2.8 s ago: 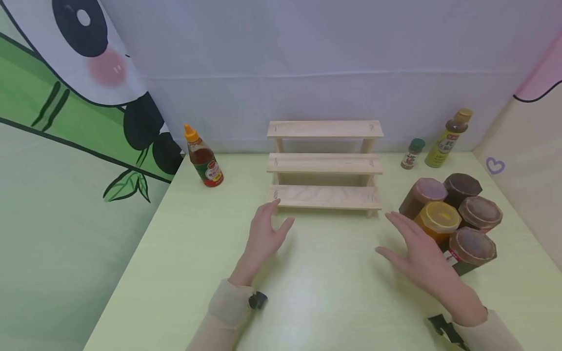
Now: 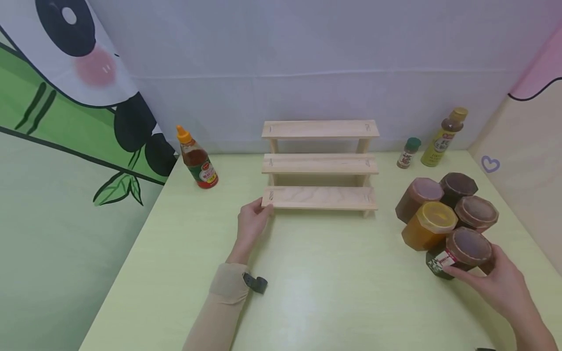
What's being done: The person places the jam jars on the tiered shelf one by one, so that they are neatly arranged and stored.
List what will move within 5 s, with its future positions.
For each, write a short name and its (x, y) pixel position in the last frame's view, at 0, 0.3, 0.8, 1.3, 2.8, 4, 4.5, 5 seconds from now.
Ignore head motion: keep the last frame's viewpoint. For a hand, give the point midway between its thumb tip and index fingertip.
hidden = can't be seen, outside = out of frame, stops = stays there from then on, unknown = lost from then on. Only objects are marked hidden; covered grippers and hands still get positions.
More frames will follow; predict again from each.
dark jam jar with white label: (458, 253) (458, 253) (458, 253) (458, 252) (434, 246) (367, 194) (348, 179) (333, 164)
right hand: (452, 255) (448, 253) (448, 254) (448, 254) (424, 244) (356, 196) (336, 178) (323, 163)

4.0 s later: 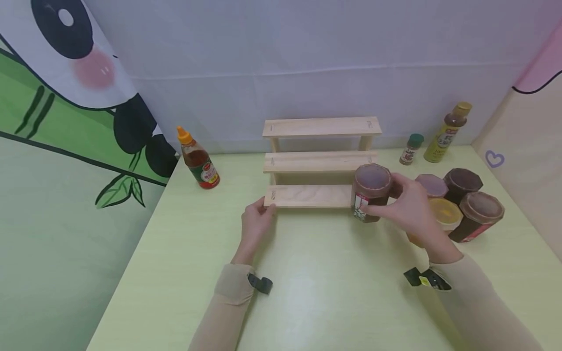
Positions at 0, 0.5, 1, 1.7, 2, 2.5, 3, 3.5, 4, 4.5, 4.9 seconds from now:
dark jam jar with white label: (371, 192) (351, 177) (336, 162) (314, 154) (308, 150) (300, 145) (292, 144) stops
right hand: (359, 194) (339, 176) (325, 161) (303, 154) (297, 151) (289, 147) (282, 145) (277, 145) (279, 145) (298, 157) (311, 172)

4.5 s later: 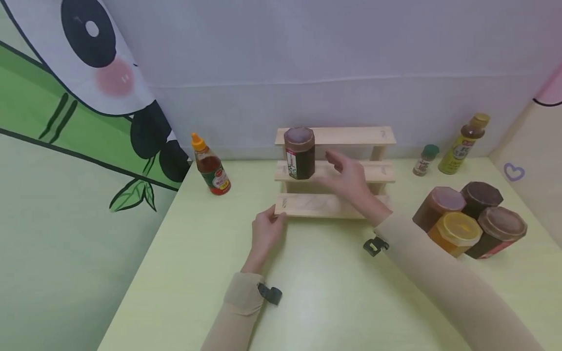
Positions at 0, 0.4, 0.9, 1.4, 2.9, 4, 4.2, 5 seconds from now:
right hand: (310, 165) (323, 180) (333, 191) (339, 200) (429, 214) (454, 225) (455, 226) (451, 230)

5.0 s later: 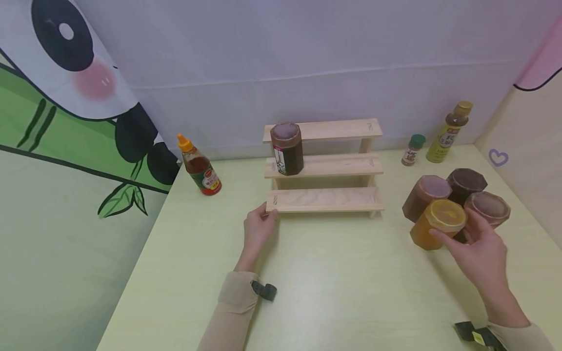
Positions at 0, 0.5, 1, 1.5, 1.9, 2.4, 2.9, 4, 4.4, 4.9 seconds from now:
yellow-orange jam jar: (437, 224) (438, 225) (438, 225) (438, 224) (438, 225) (433, 227) (427, 221) (401, 190) (387, 169) (375, 158)
right hand: (438, 219) (431, 223) (428, 224) (428, 224) (428, 226) (423, 229) (419, 222) (391, 189) (377, 165) (365, 154)

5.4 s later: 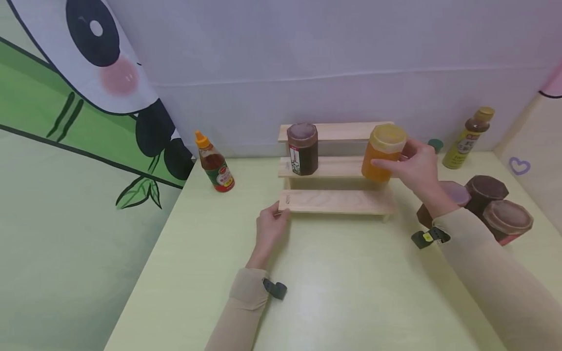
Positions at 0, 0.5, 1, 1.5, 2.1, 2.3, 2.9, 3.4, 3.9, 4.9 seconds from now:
yellow-orange jam jar: (384, 153) (379, 148) (373, 147) stops
right hand: (372, 149) (367, 143) (362, 143) (361, 144) (365, 151) (369, 156) (392, 175) (414, 186) (440, 193) (495, 200)

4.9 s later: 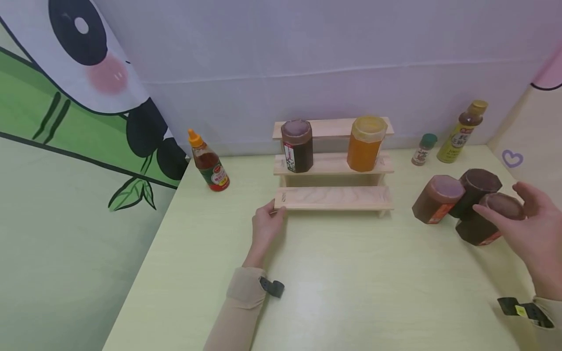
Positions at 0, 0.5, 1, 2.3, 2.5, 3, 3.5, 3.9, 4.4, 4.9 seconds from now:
dark jam jar with red label: (490, 219) (490, 219) (491, 220) (489, 221) (490, 223) (490, 224) (486, 225) (483, 224) (471, 224) (441, 221)
right hand: (489, 194) (492, 203) (479, 212) (478, 214) (478, 216) (478, 217) (473, 218) (468, 219) (457, 218) (430, 213)

